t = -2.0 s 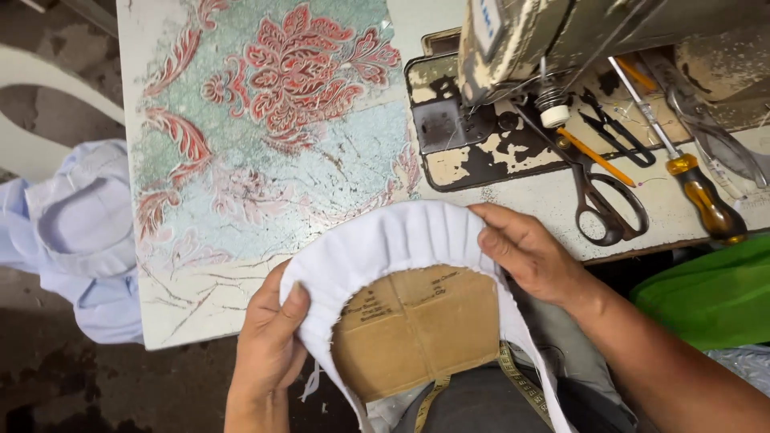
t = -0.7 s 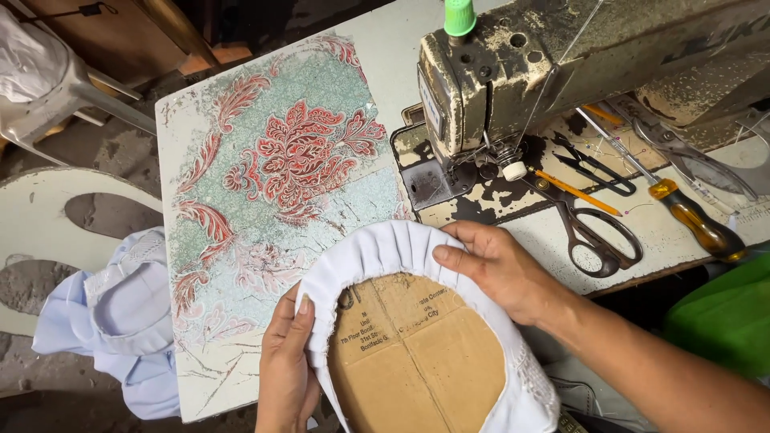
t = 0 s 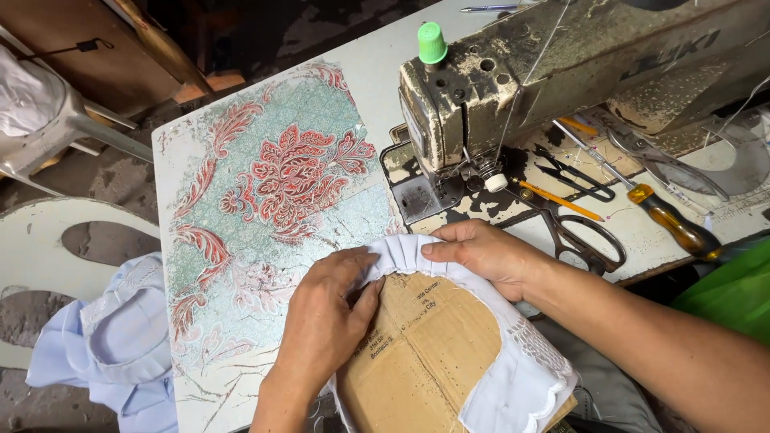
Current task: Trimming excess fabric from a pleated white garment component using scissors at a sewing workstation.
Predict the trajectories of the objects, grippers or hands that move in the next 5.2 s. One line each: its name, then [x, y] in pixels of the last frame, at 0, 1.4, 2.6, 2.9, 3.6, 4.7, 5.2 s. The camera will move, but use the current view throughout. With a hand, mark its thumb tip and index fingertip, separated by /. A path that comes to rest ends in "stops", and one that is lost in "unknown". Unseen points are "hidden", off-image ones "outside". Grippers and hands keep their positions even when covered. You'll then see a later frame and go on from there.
white pleated fabric piece: [403, 255] [380, 253] [386, 262] [388, 265] [359, 243] [372, 310] [372, 310]
rounded cardboard template: [415, 349] [396, 343] [401, 340] [401, 339] [402, 331] [147, 219] [241, 188]
left hand: [378, 284]/[378, 255] [351, 286]/[337, 249] [355, 287]/[342, 256] [356, 285]/[344, 255] [328, 277]/[314, 257] [64, 293]/[75, 259] [162, 210]/[188, 209]
right hand: [423, 252]/[415, 255] [403, 251]/[393, 245] [416, 260]/[399, 244] [415, 265]/[398, 245] [475, 374]/[486, 401] [336, 302]/[312, 267] unknown

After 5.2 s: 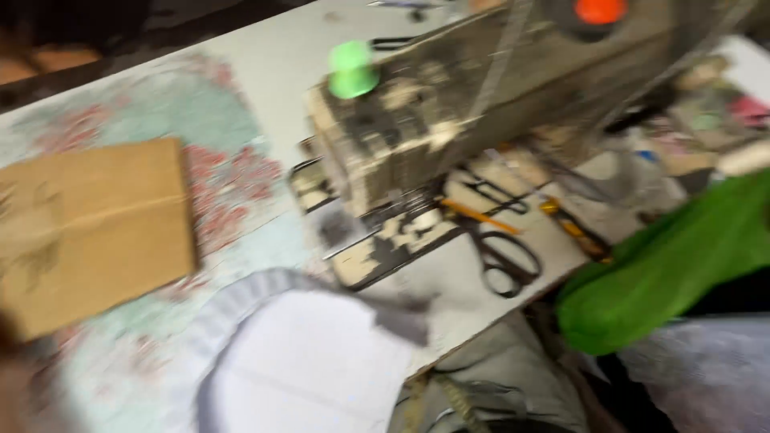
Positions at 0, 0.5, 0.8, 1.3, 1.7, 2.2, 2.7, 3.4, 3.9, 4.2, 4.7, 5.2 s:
white pleated fabric piece: [301, 355] [302, 335] [315, 391] [308, 408] [344, 397] [333, 356] [335, 373] [359, 372] [337, 361] stops
black thread snips: [491, 192] [491, 192] [491, 192] [529, 221] [476, 295] [394, 364] [480, 323] [454, 248] [370, 352] [365, 355] [359, 357] [358, 358]
large black-handled scissors: [493, 247] [493, 247] [493, 247] [493, 247] [493, 247] [493, 247] [507, 251] [506, 220] stops
left hand: outside/[22, 264] [330, 393]/[299, 346] outside/[312, 392] [248, 374]/[267, 375] [306, 357]/[330, 362] [338, 374]/[381, 367] [283, 379]/[307, 372] [315, 361]/[353, 360] [328, 368]/[377, 369] [330, 373]/[373, 373] [332, 375]/[370, 381] [330, 373]/[373, 376]

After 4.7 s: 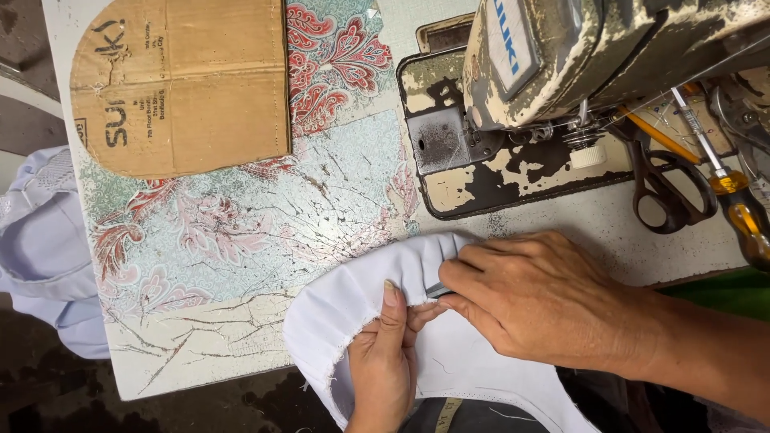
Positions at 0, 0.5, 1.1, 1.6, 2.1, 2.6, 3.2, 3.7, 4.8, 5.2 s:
black thread snips: [443, 289] [440, 289] [435, 293] [451, 293] [439, 293] [456, 292] [437, 297] [451, 321] [446, 311] [449, 298]
left hand: [393, 293]/[430, 310] [392, 290]/[435, 306] [390, 292]/[417, 299] [389, 291]/[419, 298] [392, 290]/[423, 296] [394, 289]/[435, 305] [389, 290]/[421, 290] [398, 300]/[421, 294] [408, 298]/[437, 326] [411, 303]/[446, 310]
right hand: [444, 299]/[470, 294] [448, 294]/[470, 292] [457, 298]/[468, 301] [452, 309]/[479, 304] [441, 306]/[468, 301] [453, 308]/[476, 293] [442, 311]/[469, 304] [445, 331]/[450, 349] [452, 304]/[437, 341] [465, 298]/[439, 327]

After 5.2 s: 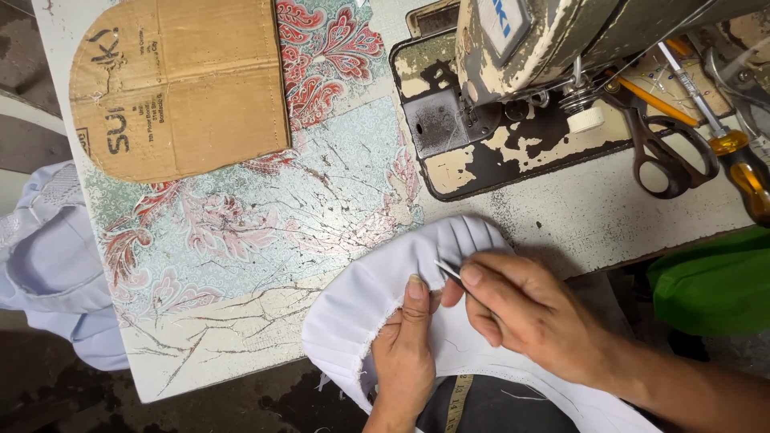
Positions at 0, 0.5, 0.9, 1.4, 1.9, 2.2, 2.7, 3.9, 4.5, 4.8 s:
white pleated fabric piece: [409, 265] [406, 265] [410, 268] [412, 260] [412, 258] [413, 256] [414, 257] [458, 333] stops
black thread snips: [455, 274] [461, 295] [453, 313] [450, 308] [465, 311] [463, 309] [451, 303] [466, 253] [463, 244] [458, 242]
left hand: [418, 284]/[453, 290] [399, 280]/[433, 290] [399, 275]/[445, 278] [403, 275]/[430, 312] [406, 276]/[431, 328] [406, 274]/[434, 326] [405, 274]/[437, 322] [408, 278]/[416, 248] [409, 263]/[407, 266] [406, 268]/[410, 260]
right hand: [470, 273]/[447, 304] [464, 274]/[445, 264] [450, 266]/[447, 268] [455, 304]/[442, 328] [450, 280]/[430, 325] [448, 282]/[436, 321] [441, 284]/[443, 323] [461, 260]/[442, 247] [440, 257]/[437, 249] [438, 258]/[444, 243]

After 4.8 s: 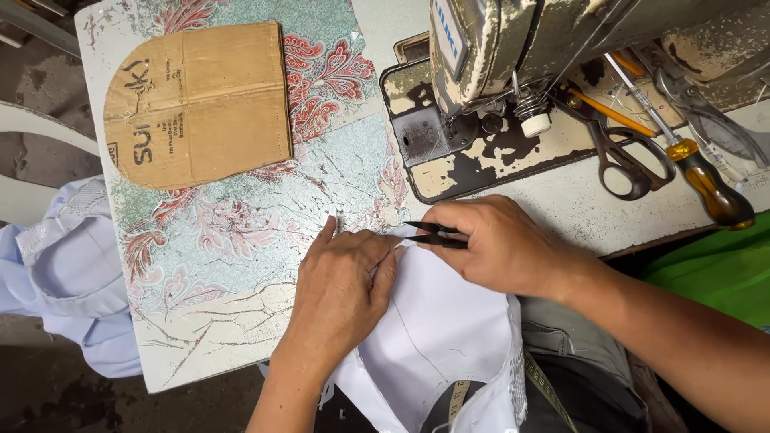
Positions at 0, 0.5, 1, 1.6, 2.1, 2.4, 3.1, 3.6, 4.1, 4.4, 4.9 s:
white pleated fabric piece: [436, 313] [415, 320] [413, 310] [418, 298] [414, 309] [414, 306] [413, 311] [410, 308] [415, 303] [421, 300] [413, 300]
black thread snips: [439, 235] [433, 274] [443, 310] [442, 311] [441, 291] [438, 275] [414, 278] [431, 297] [448, 289] [448, 289] [426, 279]
left hand: [393, 257]/[398, 252] [392, 255]/[393, 259] [401, 293]/[394, 261] [391, 288]/[399, 265] [399, 284]/[397, 269] [401, 286]/[396, 269] [398, 284]/[393, 274] [399, 285]/[392, 271] [403, 280]/[393, 269] [405, 274]/[394, 271] [400, 278]/[394, 269]
right hand: [421, 248]/[427, 236] [424, 281]/[448, 268] [445, 277]/[425, 279] [446, 283]/[427, 281] [435, 308]/[445, 291] [435, 290]/[447, 273] [435, 286]/[435, 277] [441, 302]/[422, 274] [473, 283]/[422, 279] [462, 290]/[422, 279] [427, 292]/[438, 279]

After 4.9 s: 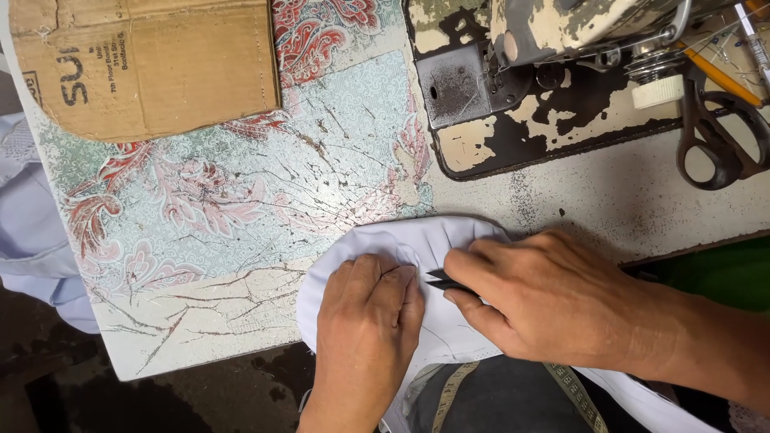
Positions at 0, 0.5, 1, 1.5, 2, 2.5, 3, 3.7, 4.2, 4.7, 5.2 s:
white pleated fabric piece: [433, 307] [431, 312] [431, 314] [431, 312] [432, 314] [430, 316] [424, 315] [424, 318] [396, 277] [413, 283] [427, 284]
black thread snips: [450, 280] [429, 273] [425, 271] [430, 271] [439, 272] [439, 272] [458, 293] [454, 291] [452, 301] [512, 321] [517, 326]
left hand: [418, 278]/[411, 266] [413, 281]/[411, 272] [410, 279]/[409, 274] [411, 279]/[409, 272] [410, 280]/[409, 271] [410, 281]/[410, 267] [406, 293]/[402, 269] [404, 295]/[398, 277] [437, 333]/[440, 299] [429, 314]/[450, 306] [448, 315]/[468, 310]
right hand: [451, 297]/[466, 282] [452, 282]/[456, 274] [446, 280]/[446, 267] [443, 281]/[448, 260] [439, 284]/[459, 262] [435, 282]/[461, 263] [454, 311]/[469, 294] [448, 303]/[434, 264] [462, 275]/[441, 263] [493, 348]/[484, 289] [509, 346]/[533, 331]

